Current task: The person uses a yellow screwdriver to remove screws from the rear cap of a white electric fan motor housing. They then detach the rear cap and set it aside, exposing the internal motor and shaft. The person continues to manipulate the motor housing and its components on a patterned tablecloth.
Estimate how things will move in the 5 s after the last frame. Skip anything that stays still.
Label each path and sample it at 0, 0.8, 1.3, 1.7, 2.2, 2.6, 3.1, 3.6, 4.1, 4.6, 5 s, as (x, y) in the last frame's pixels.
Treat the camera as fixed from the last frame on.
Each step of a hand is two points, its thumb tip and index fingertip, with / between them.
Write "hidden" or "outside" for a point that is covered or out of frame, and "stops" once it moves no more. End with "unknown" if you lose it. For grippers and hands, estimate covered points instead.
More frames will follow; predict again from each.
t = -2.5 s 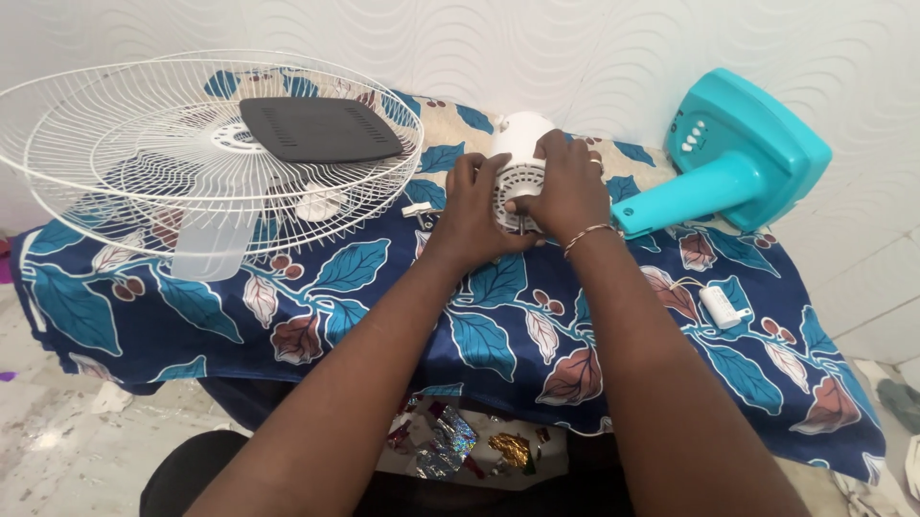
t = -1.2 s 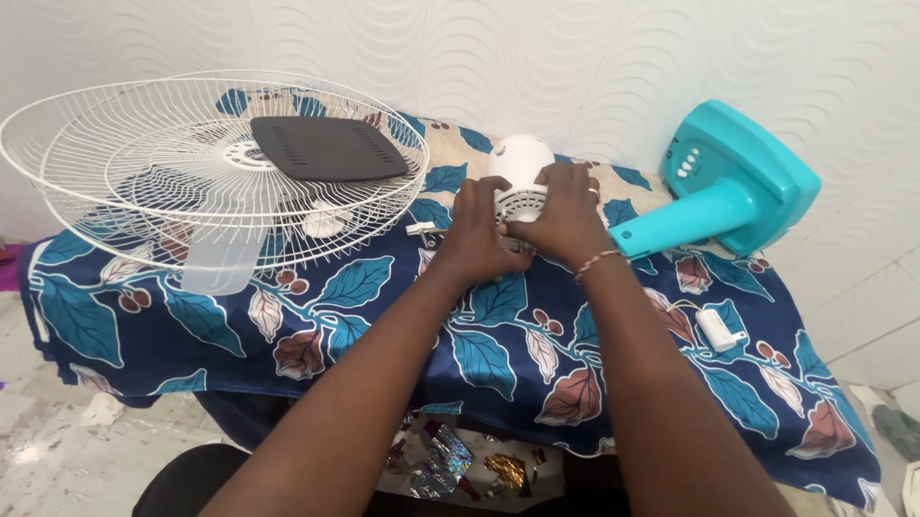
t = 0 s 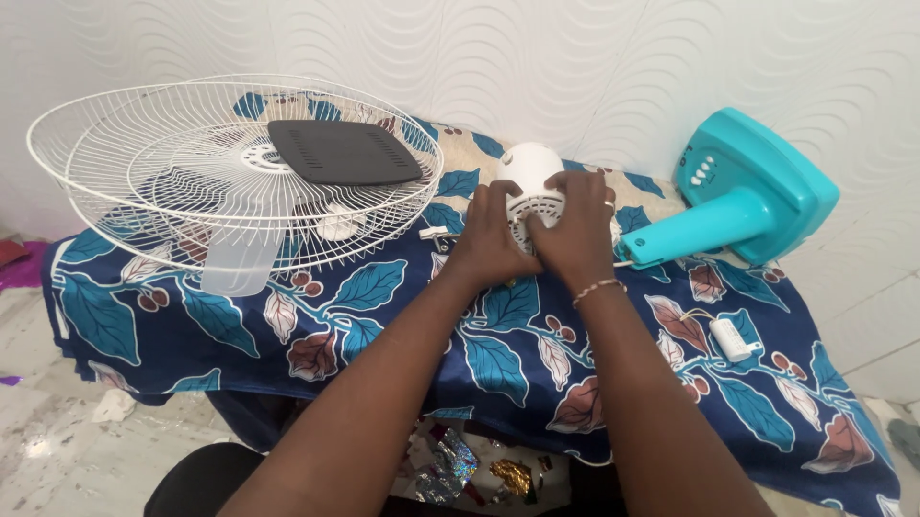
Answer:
white fan motor housing: (533, 172) (536, 176) (534, 175) (535, 172) (557, 195) (544, 204) (537, 198) (551, 197) (552, 190) stops
round white vented motor cap: (535, 221) (539, 224) (533, 221) (532, 208) (563, 188) (560, 169) (556, 157) (563, 157) (563, 151) stops
left hand: (542, 259)/(514, 190) (544, 252)/(507, 187) (541, 247)/(499, 186) (547, 222)/(496, 178) (585, 172)/(520, 150) (588, 134)/(516, 133) (589, 126)/(513, 124) (576, 193)/(534, 129) stops
right hand: (531, 220)/(554, 184) (544, 249)/(590, 220) (553, 246)/(590, 219) (575, 244)/(613, 201) (581, 252)/(639, 198) (604, 234)/(662, 207) (586, 235)/(625, 198) (570, 242)/(614, 200) (569, 235)/(612, 195) (566, 187)/(601, 143) (571, 200)/(589, 145)

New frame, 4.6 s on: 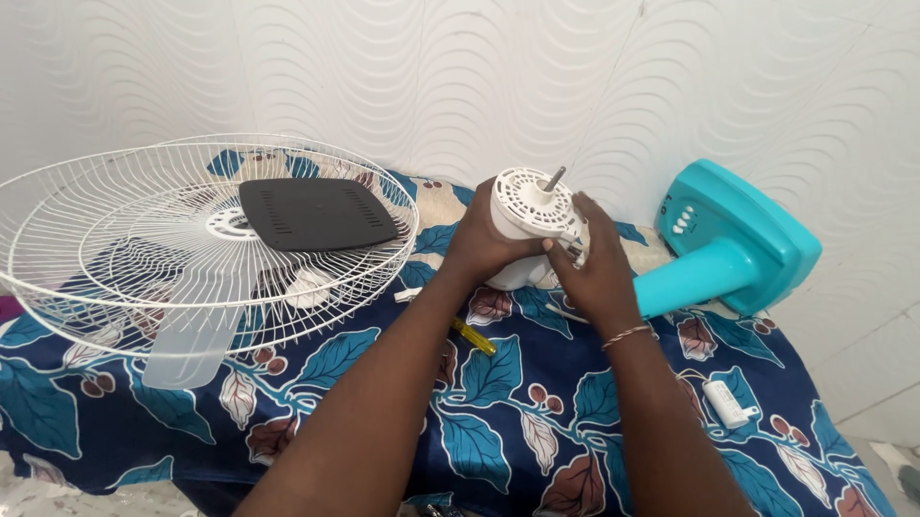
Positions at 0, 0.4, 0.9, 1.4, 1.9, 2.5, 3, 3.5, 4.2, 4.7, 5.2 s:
white fan motor housing: (526, 244) (525, 245) (525, 244) (527, 234) (526, 229) (526, 229) (528, 229) (535, 227) (525, 234) stops
round white vented motor cap: (536, 201) (537, 200) (540, 198) (567, 171) (591, 166) (610, 205) (630, 230) (633, 223) (567, 241) (449, 181) (356, 238)
left hand: (552, 247)/(512, 178) (550, 249)/(508, 178) (551, 252)/(506, 176) (547, 252)/(508, 177) (545, 249)/(506, 177) (544, 250)/(501, 176) (547, 251)/(500, 168) (549, 228)/(510, 148) (536, 242)/(525, 214) (419, 138)/(407, 112) (334, 201)/(317, 196)
right hand: (545, 243)/(579, 195) (550, 255)/(567, 196) (559, 235)/(579, 189) (581, 203)/(593, 187) (610, 198)/(618, 187) (617, 247)/(618, 244) (640, 263)/(649, 260) (644, 260)/(641, 252) (593, 267)/(580, 264) (576, 269)/(569, 268) (570, 267)/(563, 269)

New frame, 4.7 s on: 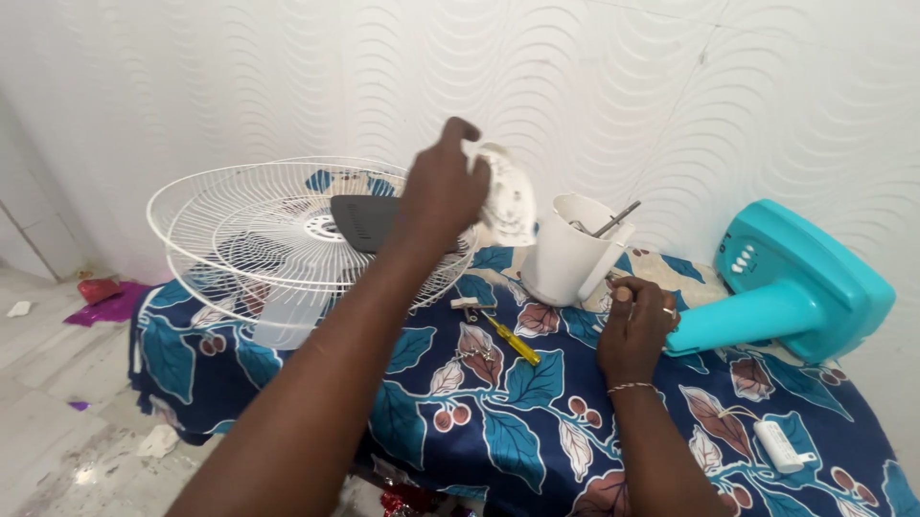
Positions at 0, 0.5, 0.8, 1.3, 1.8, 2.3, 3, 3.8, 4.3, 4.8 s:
round white vented motor cap: (505, 194) (420, 243) (417, 250) (407, 239) stops
left hand: (482, 157)/(474, 136) (405, 209)/(391, 205) (409, 217)/(392, 209) (576, 243)/(557, 190) (565, 279)/(540, 201) (565, 284)/(540, 216) (565, 302)/(545, 225) (552, 291)/(546, 239) (533, 288)/(532, 277) (545, 290)/(532, 284)
right hand: (619, 287)/(614, 288) (615, 287)/(608, 289) (611, 287)/(613, 288) (601, 294)/(629, 275) (591, 286)/(633, 262) (561, 277)/(621, 259) (646, 320)/(662, 299) (580, 282)/(623, 257) (562, 277)/(613, 247) (566, 279)/(612, 252)

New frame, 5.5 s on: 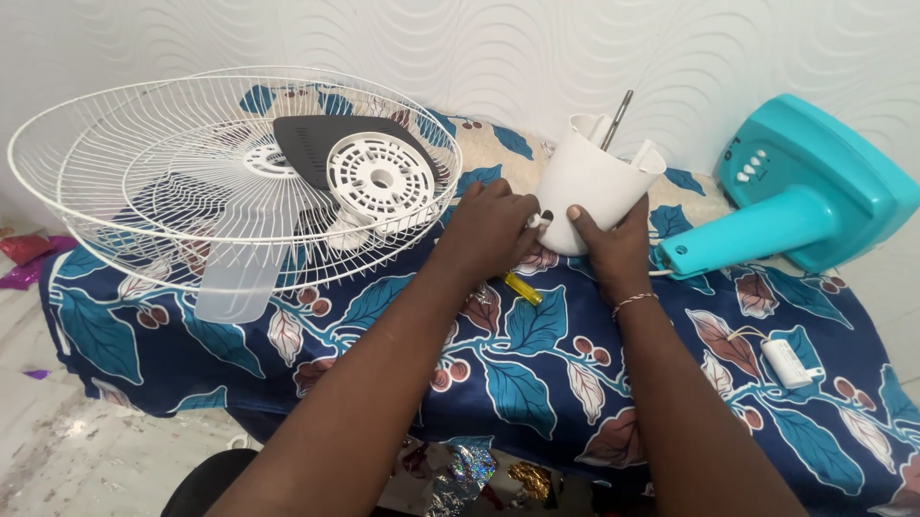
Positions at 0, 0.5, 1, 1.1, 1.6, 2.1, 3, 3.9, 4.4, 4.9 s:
left hand: (541, 230)/(531, 220) (545, 217)/(523, 233) (553, 214)/(521, 241) (558, 225)/(519, 242) (560, 226)/(538, 229) (555, 236)/(542, 224) (558, 242)/(540, 218) (554, 238)/(534, 228) (556, 247)/(547, 224) (552, 251)/(548, 226)
right hand: (571, 210)/(616, 177) (571, 212)/(616, 176) (555, 222)/(608, 179) (557, 220)/(607, 177) (565, 218)/(603, 183) stops

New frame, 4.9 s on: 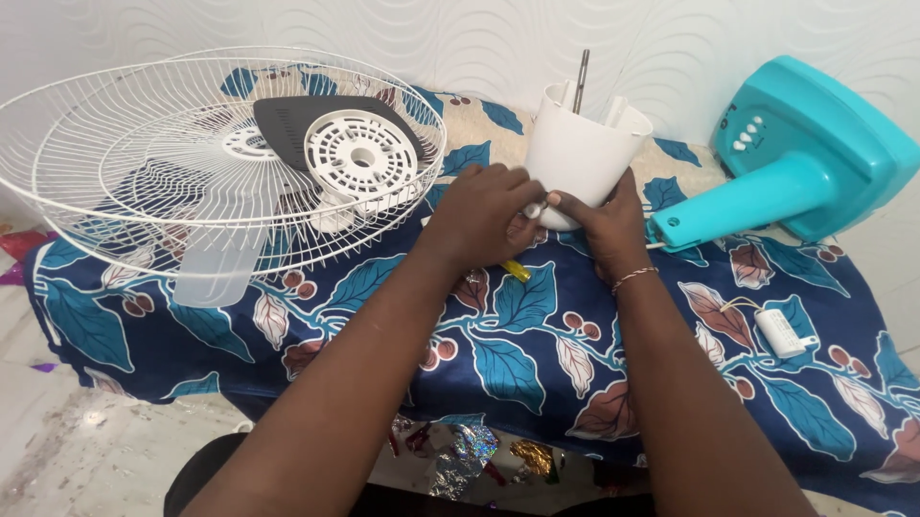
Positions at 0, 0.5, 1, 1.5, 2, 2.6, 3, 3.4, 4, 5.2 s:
left hand: (538, 231)/(533, 205) (540, 233)/(532, 208) (540, 225)/(531, 196) (539, 222)/(527, 191) (541, 205)/(509, 219) (540, 187)/(519, 215) (544, 228)/(527, 207) (544, 206)/(516, 132) (551, 219)/(542, 136) (564, 171)/(530, 140)
right hand: (552, 197)/(593, 162) (554, 197)/(593, 162) (553, 196)/(595, 161) (552, 197)/(594, 160) (551, 195)/(594, 161) (549, 196)/(596, 161) (550, 197)/(594, 163) (562, 203)/(588, 150) (572, 208)/(575, 157) (630, 172)/(584, 153)

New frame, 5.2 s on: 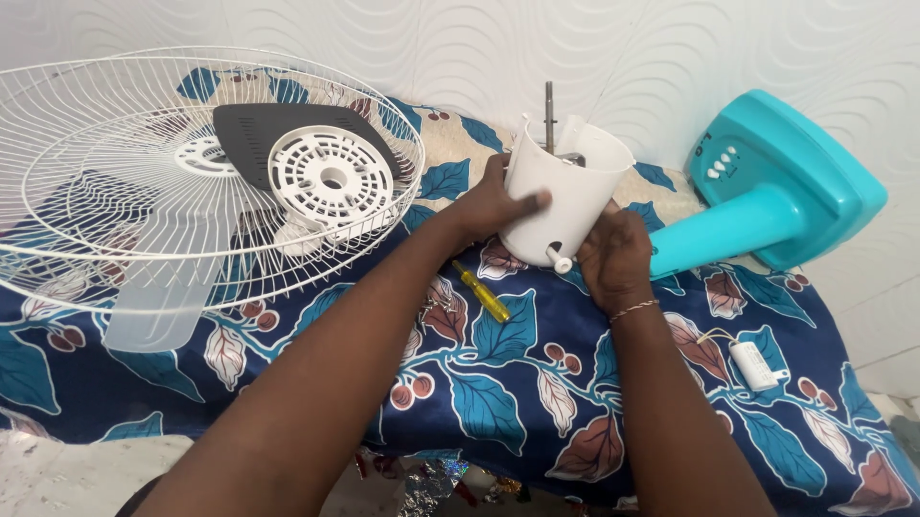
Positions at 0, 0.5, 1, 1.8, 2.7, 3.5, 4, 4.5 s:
left hand: (552, 198)/(514, 160) (510, 136)/(547, 160) (507, 132)/(545, 162) (510, 137)/(540, 155) (556, 214)/(536, 164) (559, 213)/(515, 160) (564, 217)/(507, 154) (560, 220)/(508, 157)
right hand: (618, 202)/(571, 178) (622, 185)/(581, 171) (626, 187)/(587, 172) (625, 183)/(573, 180) (570, 246)/(585, 238) (602, 240)/(610, 258) (609, 234)/(611, 254) (608, 236)/(605, 259)

